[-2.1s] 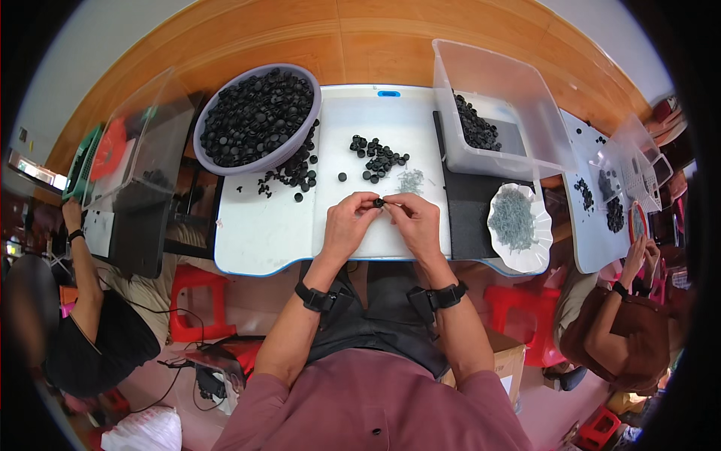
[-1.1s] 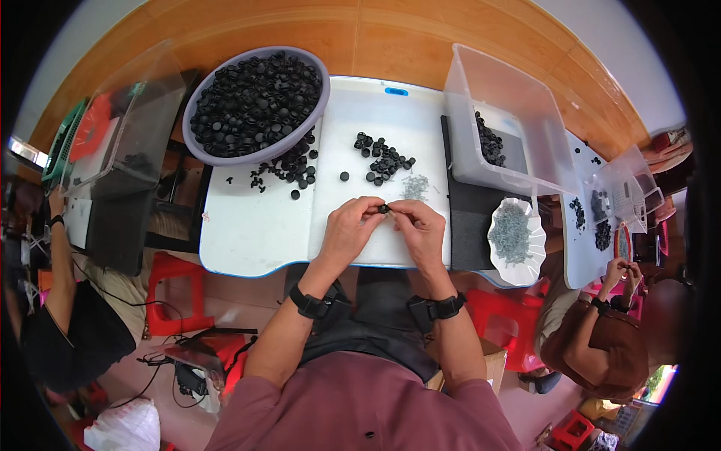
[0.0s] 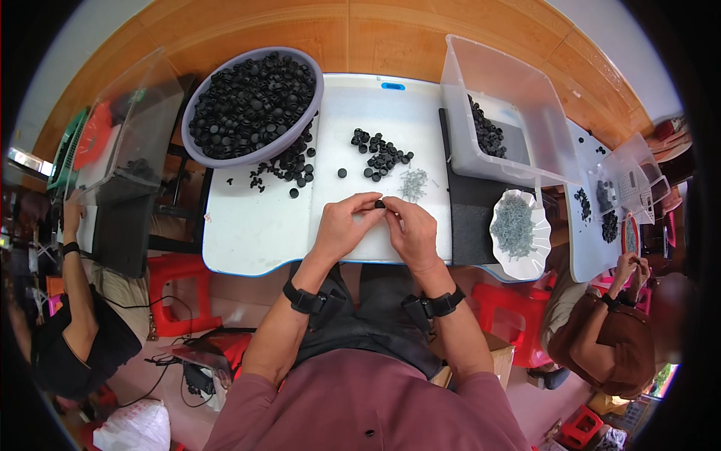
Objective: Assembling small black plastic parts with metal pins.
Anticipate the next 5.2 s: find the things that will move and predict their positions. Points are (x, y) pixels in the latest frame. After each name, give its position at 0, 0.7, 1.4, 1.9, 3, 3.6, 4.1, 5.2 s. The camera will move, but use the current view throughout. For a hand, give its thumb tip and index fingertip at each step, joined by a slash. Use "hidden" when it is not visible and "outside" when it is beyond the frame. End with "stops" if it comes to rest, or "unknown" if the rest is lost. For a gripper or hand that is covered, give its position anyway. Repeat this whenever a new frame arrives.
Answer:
small black plastic wheel assembly: (380, 204) (376, 206) (384, 208) (278, 112) hidden hidden hidden hidden
small black plastic wheel: hidden hidden hidden hidden (364, 187) (370, 191) (365, 192) (381, 185)
left hand: (380, 212)/(377, 195) (378, 214)/(376, 200) (380, 214)/(379, 203) (275, 118)/(270, 107) (368, 196)/(365, 183) (370, 201)/(370, 185) (367, 200)/(368, 186) (382, 191)/(379, 178)
right hand: (388, 212)/(387, 200) (386, 208)/(385, 203) (389, 209)/(390, 206) (402, 194)/(403, 191) (415, 200)/(415, 195) (392, 179)/(391, 175) (419, 195)/(415, 187) (409, 198)/(409, 193)

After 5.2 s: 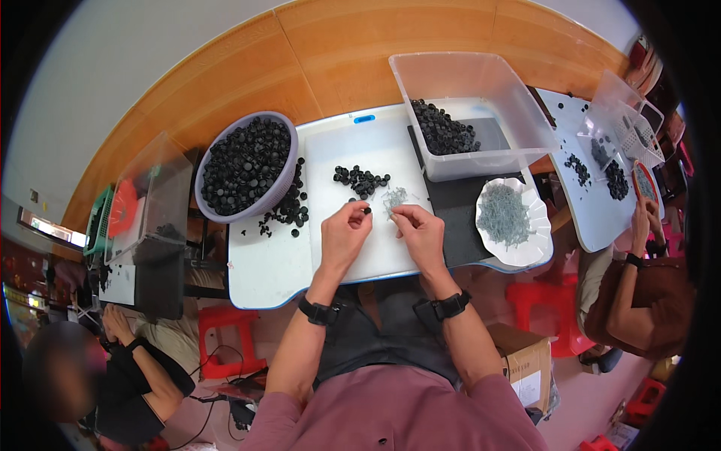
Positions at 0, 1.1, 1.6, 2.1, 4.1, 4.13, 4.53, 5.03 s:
small black plastic wheel: (367, 211) (378, 226) stops
small black plastic wheel: (351, 201) (351, 201) (351, 201) (351, 201) (372, 225) stops
thin metal pin: (391, 210) (382, 226) (381, 223) (382, 220) hidden hidden hidden hidden
left hand: (369, 216)/(364, 205) (380, 231)/(376, 219) (380, 228)/(376, 216) (378, 226)/(372, 217) (367, 233)/(365, 221) (368, 233)/(365, 221) (371, 233)/(368, 220) (375, 231)/(371, 219)
right hand: (394, 216)/(394, 211) (385, 225)/(384, 219) (386, 225)/(382, 218) (388, 222)/(384, 216) (381, 228)/(380, 220) (381, 228)/(380, 221) (384, 227)/(381, 220) (385, 224)/(381, 217)

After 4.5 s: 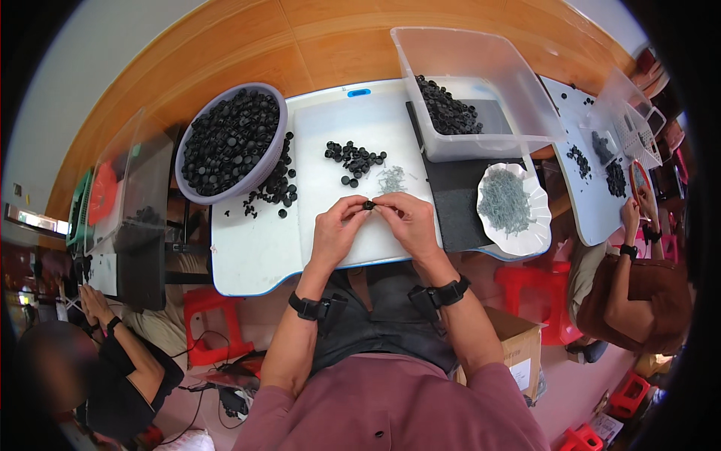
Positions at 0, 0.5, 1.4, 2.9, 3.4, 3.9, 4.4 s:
left hand: (365, 213)/(363, 200) (370, 212)/(366, 198) (371, 211)/(366, 200) (369, 211)/(369, 203) (262, 159)/(257, 149) (336, 176)/(339, 163) (340, 168)/(337, 160)
right hand: (379, 208)/(376, 200) (381, 204)/(377, 197) (379, 210)/(375, 204) (383, 204)/(383, 201) (395, 195)/(396, 192) stops

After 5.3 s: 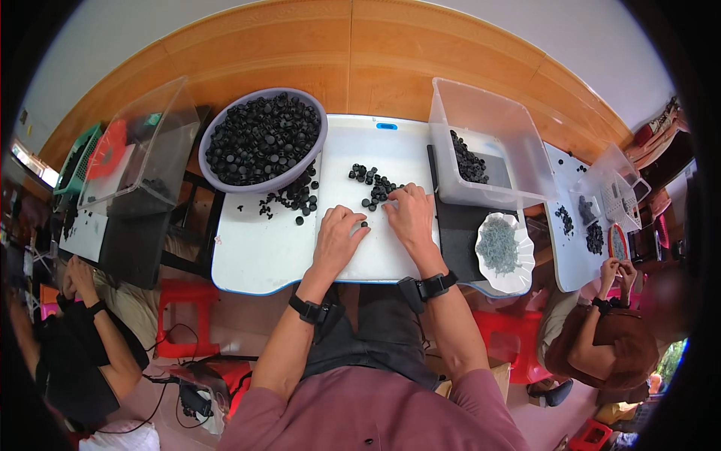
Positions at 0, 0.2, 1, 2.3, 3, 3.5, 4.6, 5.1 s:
small black plastic wheel: (364, 224) (360, 223) (366, 226) (368, 229) (372, 229) (382, 221) (369, 228) (369, 228)
small black plastic wheel: (365, 203) (365, 203) (365, 203) (365, 203) (365, 203) (361, 202) (367, 227) (367, 228)
left hand: (365, 230)/(363, 219) (364, 230)/(361, 219) (362, 232)/(362, 221) (365, 234)/(365, 223) (368, 237)/(369, 224) (357, 209)/(361, 193) (363, 235)/(363, 221) (362, 236)/(362, 221)
right hand: (387, 207)/(391, 199) (389, 214)/(393, 205) (378, 230)/(375, 225) (375, 232)/(375, 229) (376, 233)/(374, 225) (384, 227)/(383, 220) (379, 232)/(378, 222) (379, 233)/(379, 224)

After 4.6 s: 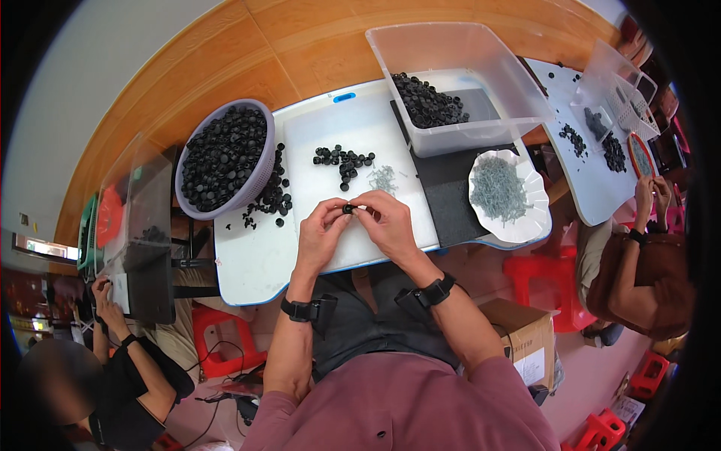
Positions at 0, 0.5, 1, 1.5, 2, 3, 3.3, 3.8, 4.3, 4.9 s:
small black plastic wheel: (349, 209) (350, 209) (353, 209) (359, 209) (357, 210) (354, 212) (350, 212) (365, 206) hidden hidden
small black plastic wheel: (346, 209) (346, 209) (350, 209) (356, 210) (355, 211) (350, 213) (346, 213) (362, 208) (220, 155) hidden
left hand: (347, 217)/(344, 203) (347, 218)/(344, 203) (352, 217)/(346, 204) (358, 217)/(352, 205) (358, 218)/(354, 206) (354, 220)/(355, 207) (354, 219)/(354, 208) (360, 215)/(358, 205) (228, 166)/(218, 155) unknown
right hand: (358, 211)/(353, 201) (359, 211)/(355, 203) (359, 211)/(358, 204) (368, 208)/(364, 204) (367, 211)/(361, 207) (362, 212)/(361, 207) (360, 211)/(360, 208) (371, 208)/(371, 206) stops

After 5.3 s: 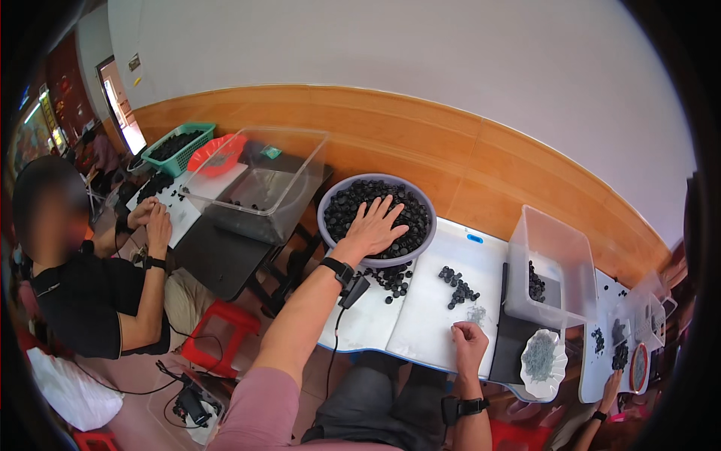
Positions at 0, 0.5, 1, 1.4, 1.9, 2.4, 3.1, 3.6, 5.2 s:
small black plastic wheel: hidden hidden hidden hidden (431, 276) (435, 298) (444, 305) (441, 311) (442, 314)
left hand: (404, 228)/(399, 203) (376, 201)/(360, 183) (432, 278)/(437, 269) (428, 279)/(428, 272) (434, 282)/(434, 274) (436, 303)/(436, 295) (442, 311)/(443, 301) (440, 315)/(442, 307) (441, 318)/(443, 309)
right hand: (455, 329)/(455, 327) (454, 327)/(454, 326) (457, 321)/(458, 318) (450, 322)/(450, 320) (454, 321)/(455, 319) (477, 317)/(476, 315) (474, 302)/(472, 303) (451, 316)/(452, 311) (446, 320)/(446, 317)

